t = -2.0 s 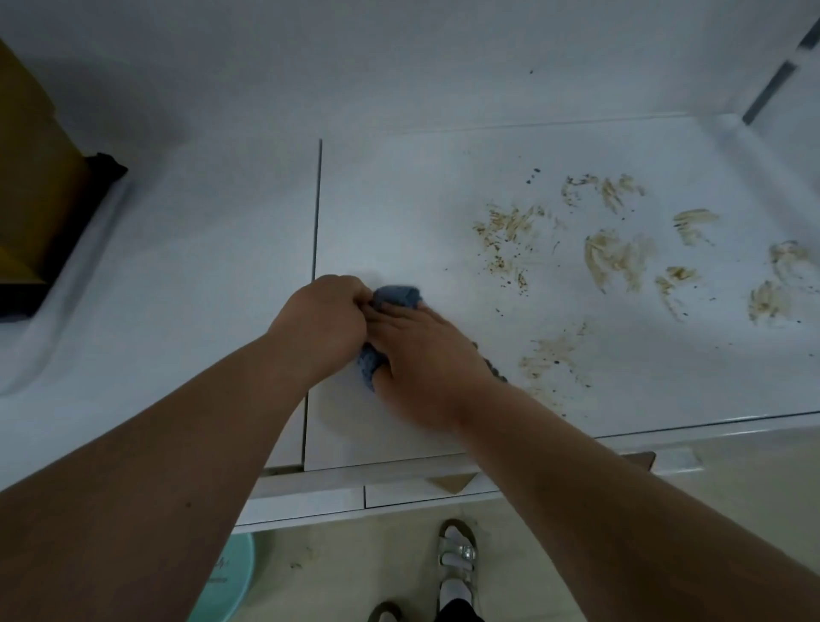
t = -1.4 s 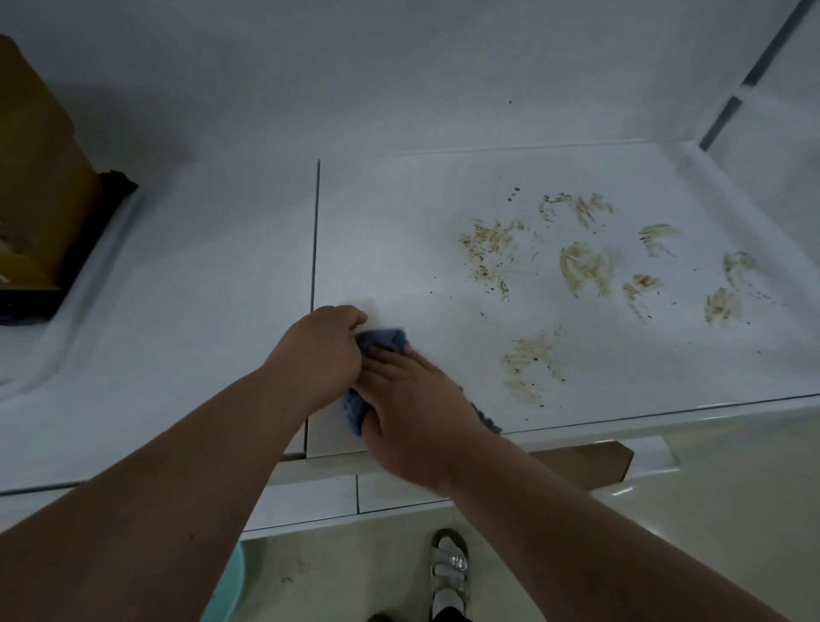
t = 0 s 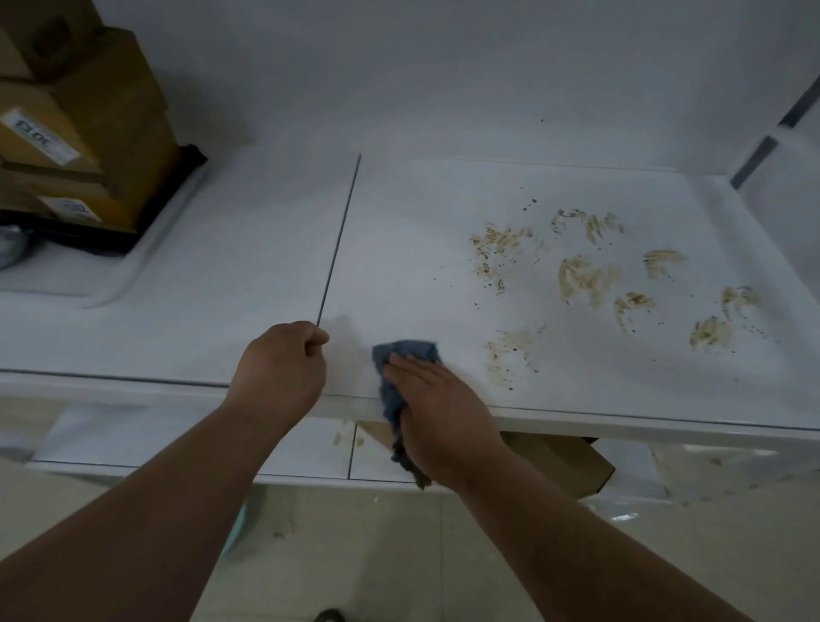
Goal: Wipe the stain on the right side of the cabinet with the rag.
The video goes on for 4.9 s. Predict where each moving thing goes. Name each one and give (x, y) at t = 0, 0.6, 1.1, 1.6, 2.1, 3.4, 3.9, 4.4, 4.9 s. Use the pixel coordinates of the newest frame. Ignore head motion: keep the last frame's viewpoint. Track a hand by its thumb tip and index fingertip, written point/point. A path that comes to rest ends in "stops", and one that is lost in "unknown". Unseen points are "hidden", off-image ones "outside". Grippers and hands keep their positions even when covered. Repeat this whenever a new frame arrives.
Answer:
blue rag: (400, 378) (269, 357) (345, 384) (422, 441) (439, 437) (433, 395) (423, 355) (388, 373) (434, 350)
left hand: (308, 339)/(322, 329) (212, 329)/(235, 315) (278, 337)/(296, 324) (390, 361)/(398, 351) (410, 384)/(427, 383) (429, 390)/(438, 374) (376, 312)/(357, 292) (365, 339)/(371, 325) (408, 349)/(415, 332)
right hand: (396, 392)/(383, 369) (253, 397)/(255, 352) (332, 392)/(344, 354) (444, 380)/(451, 412) (464, 388)/(499, 424) (477, 341)/(494, 310) (427, 352)/(435, 307) (393, 404)/(391, 371) (421, 405)/(417, 368)

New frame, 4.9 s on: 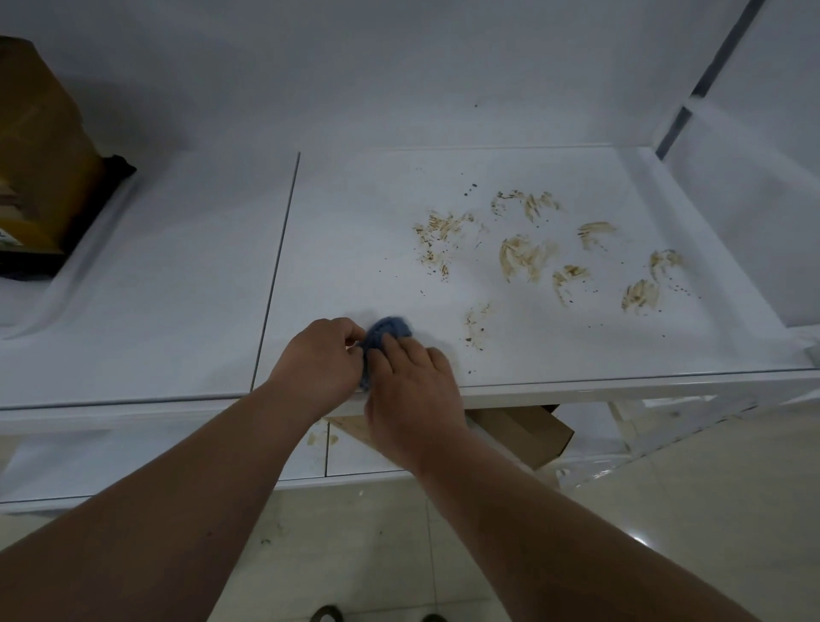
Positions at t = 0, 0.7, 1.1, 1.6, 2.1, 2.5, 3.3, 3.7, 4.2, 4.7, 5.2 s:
blue rag: (382, 341) (423, 334) (431, 337) (485, 326) (454, 313) (365, 333) (393, 334) (405, 334) (392, 347) (386, 379) (371, 394)
left hand: (356, 343)/(363, 326) (385, 336)/(395, 322) (390, 337)/(395, 328) (383, 330)/(391, 313) (334, 315)/(361, 302) (328, 321)/(349, 305) (324, 323)/(337, 310) (323, 326)/(336, 315) (345, 322)/(359, 315) (352, 327)/(362, 319) (349, 335)/(361, 320)
right hand: (373, 396)/(368, 361) (438, 377)/(423, 334) (429, 387)/(416, 352) (488, 370)/(483, 320) (470, 340)/(452, 298) (380, 368)/(365, 330) (406, 363)/(389, 335) (428, 366)/(405, 316) (409, 366)/(398, 358) (406, 400)/(391, 394) (388, 417)/(375, 409)

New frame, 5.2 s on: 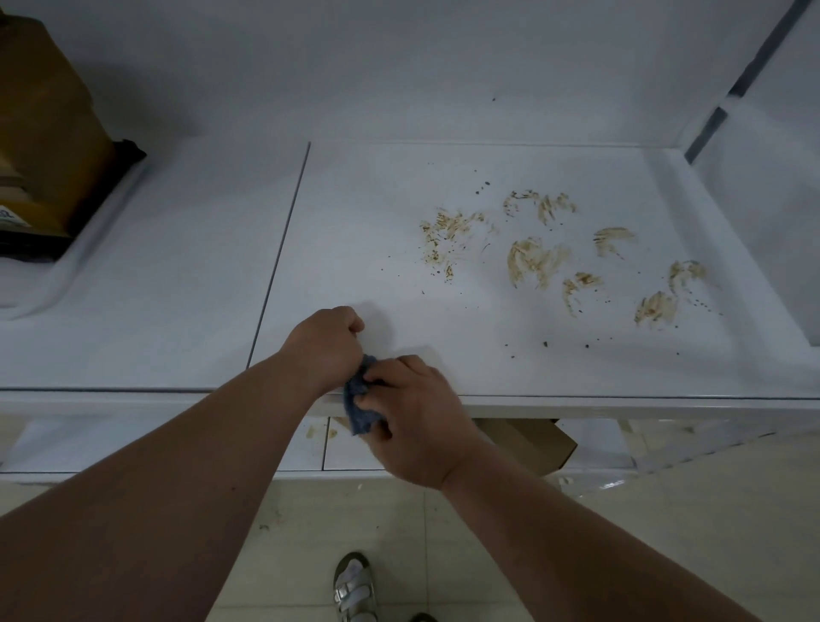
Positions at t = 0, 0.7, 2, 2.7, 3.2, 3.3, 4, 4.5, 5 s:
blue rag: (361, 398) (426, 372) (459, 262) (439, 252) (482, 261) (450, 264) (418, 291) (484, 313) (553, 330)
left hand: (345, 334)/(359, 319) (349, 329)/(359, 313) (339, 277)/(351, 267) (340, 274)/(349, 266) (340, 276)/(349, 267) (343, 275)/(350, 266) (381, 286)/(387, 271) (412, 319)/(415, 300) (412, 327)/(416, 305)
right hand: (377, 423)/(365, 412) (427, 350)/(421, 350) (461, 283)/(464, 245) (438, 280)/(434, 246) (485, 281)/(487, 244) (451, 298)/(449, 258) (412, 336)/(405, 287) (482, 360)/(481, 304) (555, 364)/(560, 312)

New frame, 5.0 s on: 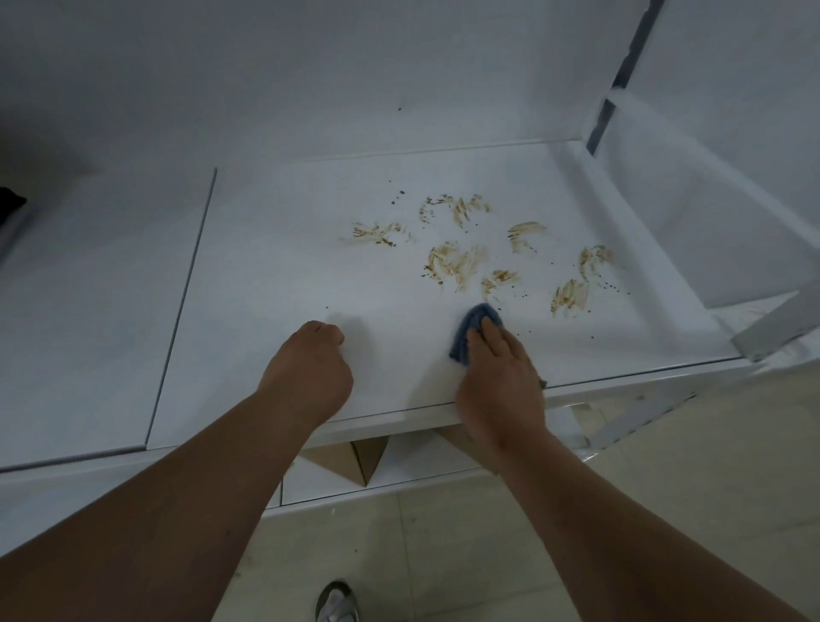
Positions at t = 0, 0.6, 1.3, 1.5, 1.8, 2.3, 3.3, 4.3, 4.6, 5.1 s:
blue rag: (473, 332) (292, 349) (381, 282) (394, 276) (318, 270) (316, 246) (308, 218) (332, 186) (364, 212) (357, 209)
left hand: (330, 350)/(335, 326) (254, 313)/(254, 343) (301, 289)/(303, 280) (288, 281)/(298, 278) (281, 258)/(290, 248) (285, 240)/(297, 231) (288, 221)/(304, 210) (308, 188)/(319, 183) (305, 179)/(312, 172) (311, 195)/(313, 196)
right hand: (477, 366)/(477, 313) (316, 376)/(284, 331) (391, 306)/(378, 265) (394, 311)/(390, 281) (333, 292)/(314, 260) (325, 265)/(311, 247) (293, 243)/(286, 232) (322, 215)/(319, 202) (356, 190)/(345, 183) (349, 193)/(332, 185)

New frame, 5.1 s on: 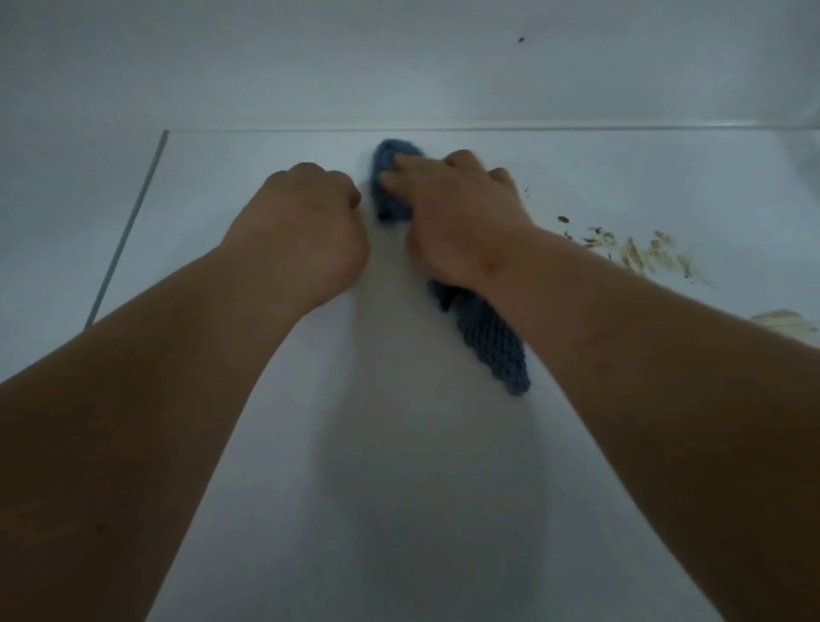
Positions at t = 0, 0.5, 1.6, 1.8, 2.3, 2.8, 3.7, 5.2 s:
blue rag: (423, 237) (392, 216) (540, 198) (429, 197) (571, 220) (609, 243) (517, 294) (593, 436)
left hand: (339, 210)/(343, 205) (328, 196)/(319, 218) (355, 187)/(333, 221) (355, 191)/(336, 221) (431, 217)/(421, 235) (463, 234)/(460, 245) (457, 233)/(465, 234) (490, 397)/(494, 350)
right hand: (414, 209)/(380, 184) (354, 206)/(346, 210) (540, 161)/(541, 147) (428, 214)/(410, 190) (579, 200)/(569, 190) (631, 213)/(599, 192) (537, 300)/(477, 274) (626, 432)/(564, 409)

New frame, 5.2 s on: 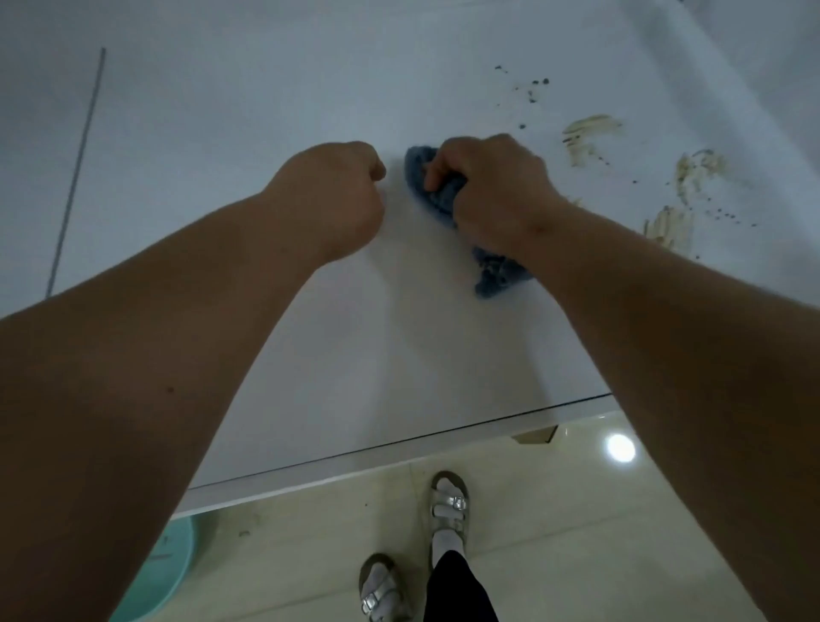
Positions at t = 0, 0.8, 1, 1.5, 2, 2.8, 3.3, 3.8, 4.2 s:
blue rag: (446, 203) (447, 302) (482, 267) (498, 292) (515, 304) (466, 404) (488, 449) (545, 443) (512, 505)
left hand: (366, 179)/(375, 160) (362, 259)/(379, 236) (357, 269)/(378, 235) (362, 299)/(377, 241) (381, 323)/(394, 257) (425, 366)/(419, 317) (425, 376)/(418, 316) (468, 381)/(468, 394) (544, 364)/(561, 393)
right hand: (467, 195)/(422, 185) (475, 296)/(422, 276) (505, 270)/(463, 230) (531, 300)/(475, 254) (544, 302)/(487, 264) (489, 432)/(436, 373) (507, 461)/(461, 427) (568, 430)/(522, 380) (580, 464)/(572, 453)

